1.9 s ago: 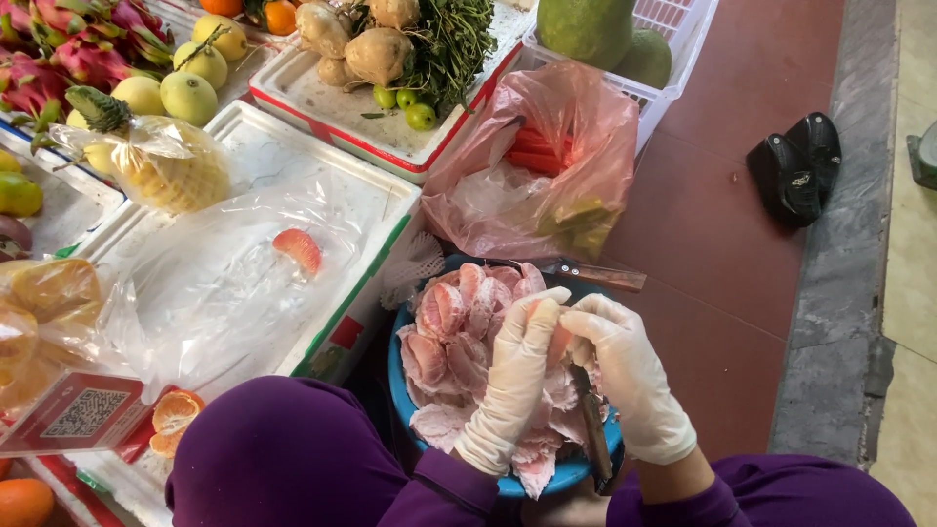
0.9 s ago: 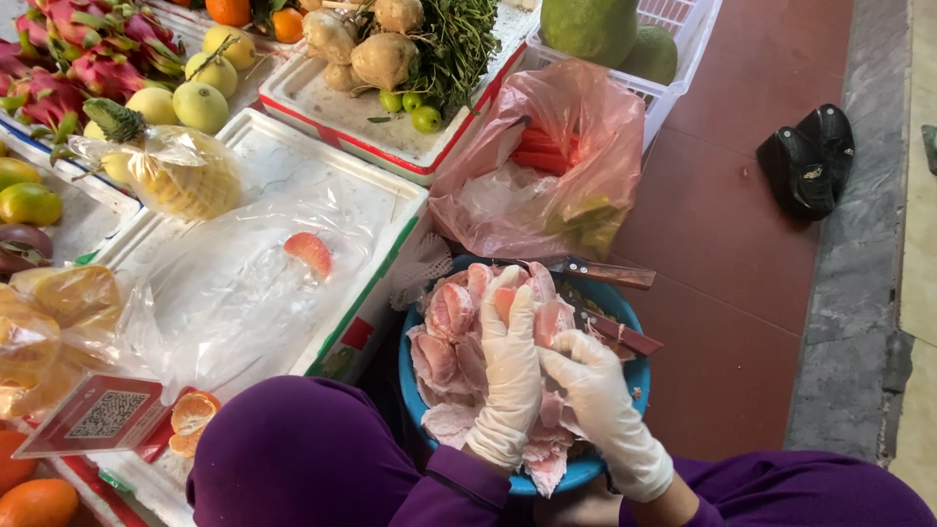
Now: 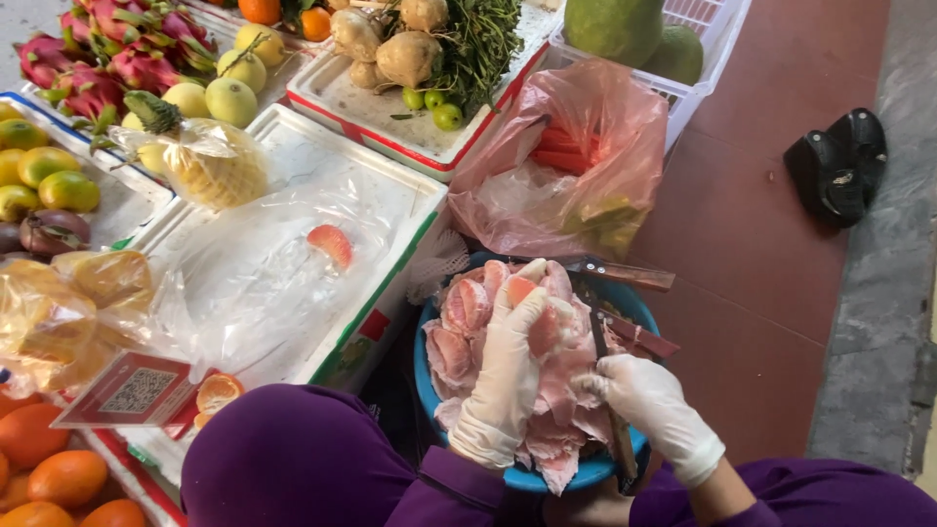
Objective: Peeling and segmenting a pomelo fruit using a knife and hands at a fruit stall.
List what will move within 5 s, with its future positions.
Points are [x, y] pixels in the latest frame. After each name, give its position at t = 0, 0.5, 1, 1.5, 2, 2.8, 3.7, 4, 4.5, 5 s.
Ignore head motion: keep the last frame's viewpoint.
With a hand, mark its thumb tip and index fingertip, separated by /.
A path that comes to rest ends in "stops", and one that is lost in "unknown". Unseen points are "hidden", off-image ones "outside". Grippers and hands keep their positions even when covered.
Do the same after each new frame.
pink pomelo segment: [533, 310] [574, 327] [563, 319] [570, 324] [574, 337] [583, 326] [574, 341] [577, 346] [528, 334] [521, 317]
left hand: [540, 298]/[541, 264] [555, 327]/[553, 315] [548, 332]/[544, 302] [572, 343]/[563, 305] [553, 336]/[568, 307] [570, 335]/[580, 308] [573, 331]/[587, 307] [575, 336]/[590, 317] [503, 305]/[530, 287] [539, 305]/[541, 297]
right hand: [583, 386]/[597, 392] [595, 343]/[586, 316] [591, 339]/[591, 321] [602, 329]/[596, 309] [614, 340]/[601, 334] [601, 342]/[592, 336] [595, 331]/[588, 339] [603, 334]/[597, 338] [593, 343]/[575, 354] [573, 359]/[570, 353]

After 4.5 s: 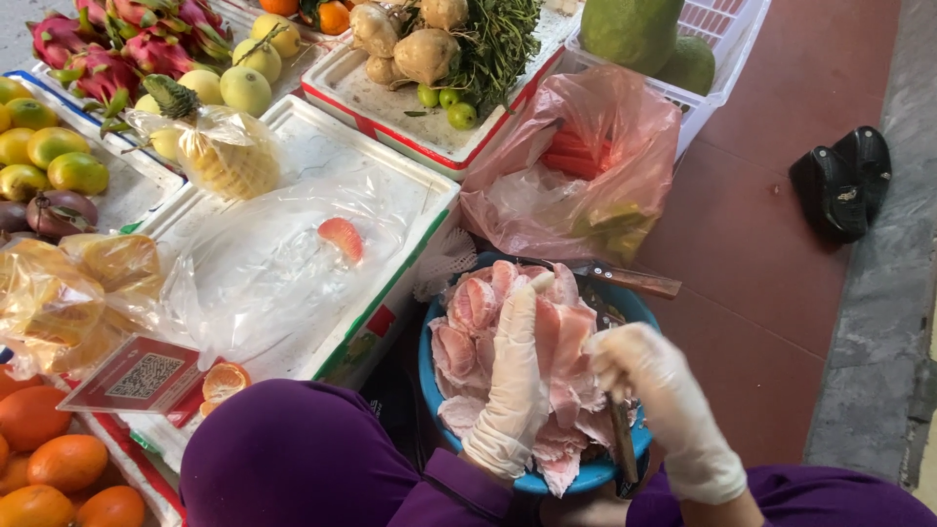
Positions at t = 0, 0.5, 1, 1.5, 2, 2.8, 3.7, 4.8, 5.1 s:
pink pomelo segment: [546, 331] [538, 314] [561, 328] [564, 335] [553, 323] [537, 321] [572, 330] stops
left hand: [523, 301]/[549, 284] [557, 303]/[559, 295] [582, 302]/[579, 307] [573, 291]/[575, 298] [575, 293]/[569, 298] [497, 284]/[528, 273] [567, 316]/[574, 293] stops
right hand: [610, 342]/[591, 353] [588, 358]/[585, 352] [611, 347]/[609, 311] [622, 323]/[621, 303] [595, 341]/[594, 320] [571, 370]/[568, 360] [590, 336]/[586, 327] [592, 334]/[590, 329] [597, 340]/[593, 333]

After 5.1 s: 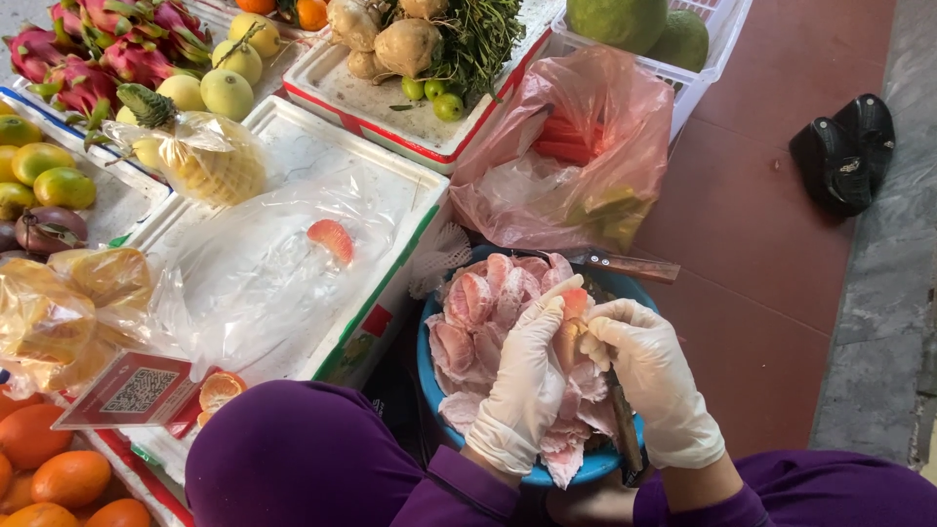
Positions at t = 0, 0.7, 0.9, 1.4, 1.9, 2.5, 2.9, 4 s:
left hand: [562, 303]/[570, 280] [559, 302]/[565, 279] [563, 302]/[567, 275] [550, 295]/[554, 269] [554, 296]/[557, 272] stops
right hand: [593, 328]/[589, 321] [590, 334]/[588, 327] [582, 325]/[584, 325] [588, 328]/[582, 332] [583, 332]/[582, 330] [580, 335]/[579, 336] [581, 335]/[576, 337] [576, 342]/[571, 339]

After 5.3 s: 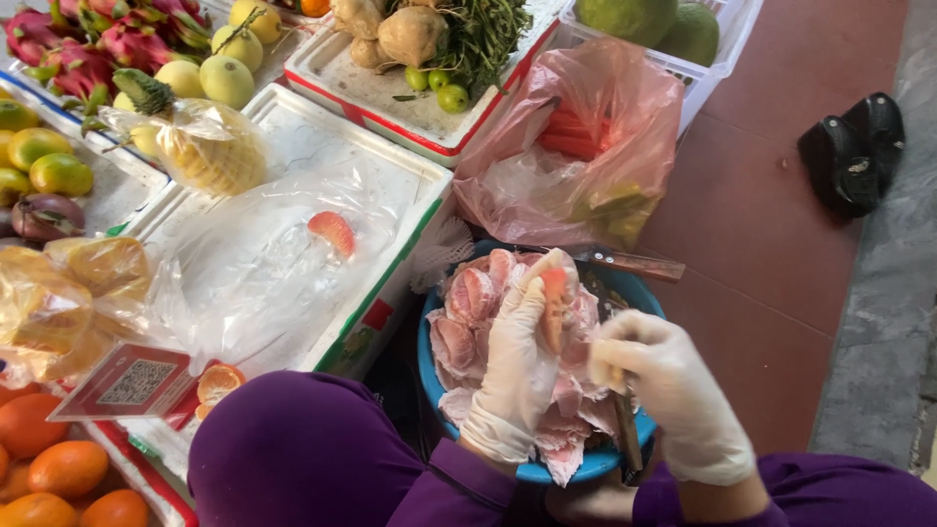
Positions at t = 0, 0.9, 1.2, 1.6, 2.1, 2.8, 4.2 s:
pink pomelo segment: [553, 305] [546, 312] [546, 321] [532, 323] [524, 318] [518, 305] [568, 342]
dark-bladed knife with wooden handle: [624, 419] [624, 419] [615, 370] [626, 391] [629, 380] [559, 411] [551, 373]
left hand: [543, 291]/[554, 261] [518, 272]/[567, 263] [523, 278]/[547, 262] [514, 279]/[538, 270] [498, 271]/[531, 271] [483, 278]/[503, 260] [555, 269]/[576, 275]
right hand: [604, 353]/[600, 357] [577, 384]/[577, 375] [586, 407]/[628, 343] [629, 413]/[637, 354] [658, 368]/[615, 372] [589, 442]/[594, 360] [624, 357]/[588, 364]

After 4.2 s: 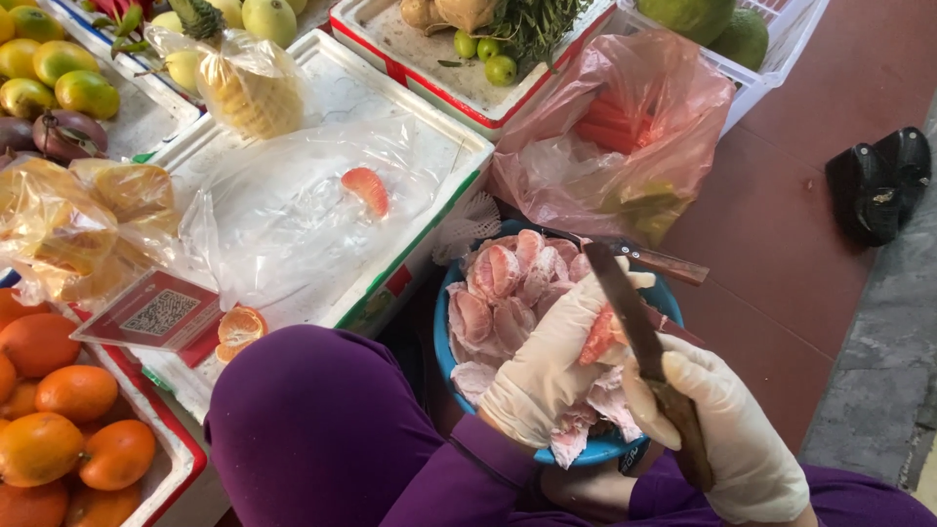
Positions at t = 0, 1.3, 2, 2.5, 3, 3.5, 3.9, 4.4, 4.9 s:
pink pomelo segment: [602, 335] [576, 301] [603, 315] [609, 350] [630, 363] [621, 366] [625, 373] [628, 355] [623, 367]
dark-bladed knife with wooden handle: [649, 359] [628, 391] [669, 371] [669, 370] [772, 376] [679, 384] [700, 373] [784, 393] [725, 414]
left hand: [598, 260]/[618, 268] [543, 258]/[583, 257] [603, 286]/[629, 277] [619, 292]/[638, 276] [637, 308]/[655, 306] [637, 314]/[669, 304] [647, 323]/[675, 319] [634, 301]/[685, 300] [647, 312]/[691, 311]
right hand: [666, 356]/[623, 359] [605, 440]/[632, 353] [608, 418]/[631, 327] [652, 415]/[638, 343] [765, 380]/[700, 317] [640, 434]/[658, 331] [663, 428]/[665, 351] [741, 423]/[707, 345] [662, 462]/[672, 353]

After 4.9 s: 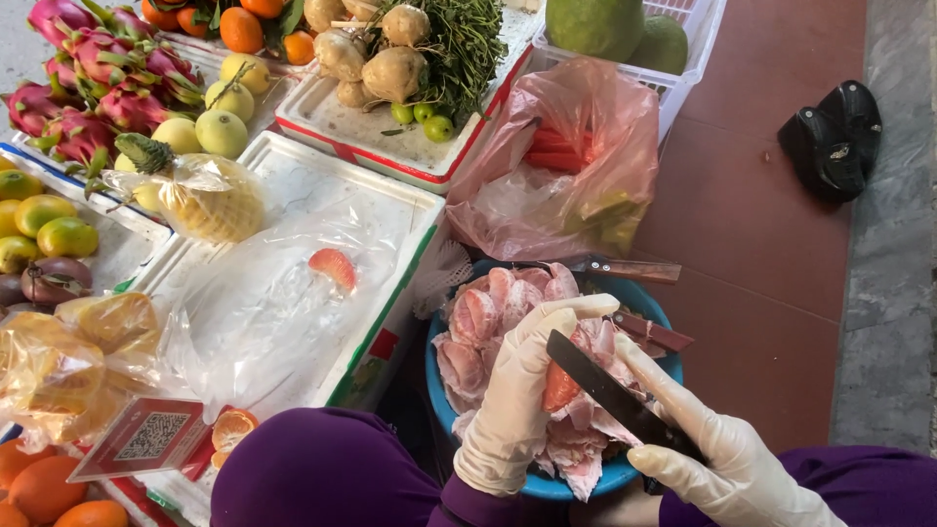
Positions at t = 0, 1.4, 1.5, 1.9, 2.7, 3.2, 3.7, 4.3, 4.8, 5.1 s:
pink pomelo segment: [564, 378] [576, 392] [579, 396] [587, 388] [591, 388] [566, 364] [533, 342] [401, 291] [296, 250] [339, 254]
dark-bladed knife with wooden handle: [630, 408] [619, 394] [608, 386] [658, 391] [662, 384] [720, 346] [610, 372] hidden hidden hidden
left hand: [571, 322]/[618, 311] [577, 334]/[629, 321] [582, 335]/[635, 325] [591, 339]/[643, 333] [600, 344]/[621, 333] [562, 318]/[600, 305] [496, 298]/[542, 286] [503, 316]/[493, 277] [341, 353]/[393, 343] [291, 371]/[337, 355]
right hand: [636, 461]/[629, 351] [633, 451]/[623, 362] [620, 446]/[613, 362] [670, 398]/[621, 371] [686, 391]/[613, 356] [719, 344]/[682, 293] [598, 389]/[614, 351] [544, 339]/[537, 308] [283, 254]/[281, 232] [328, 257]/[330, 248]

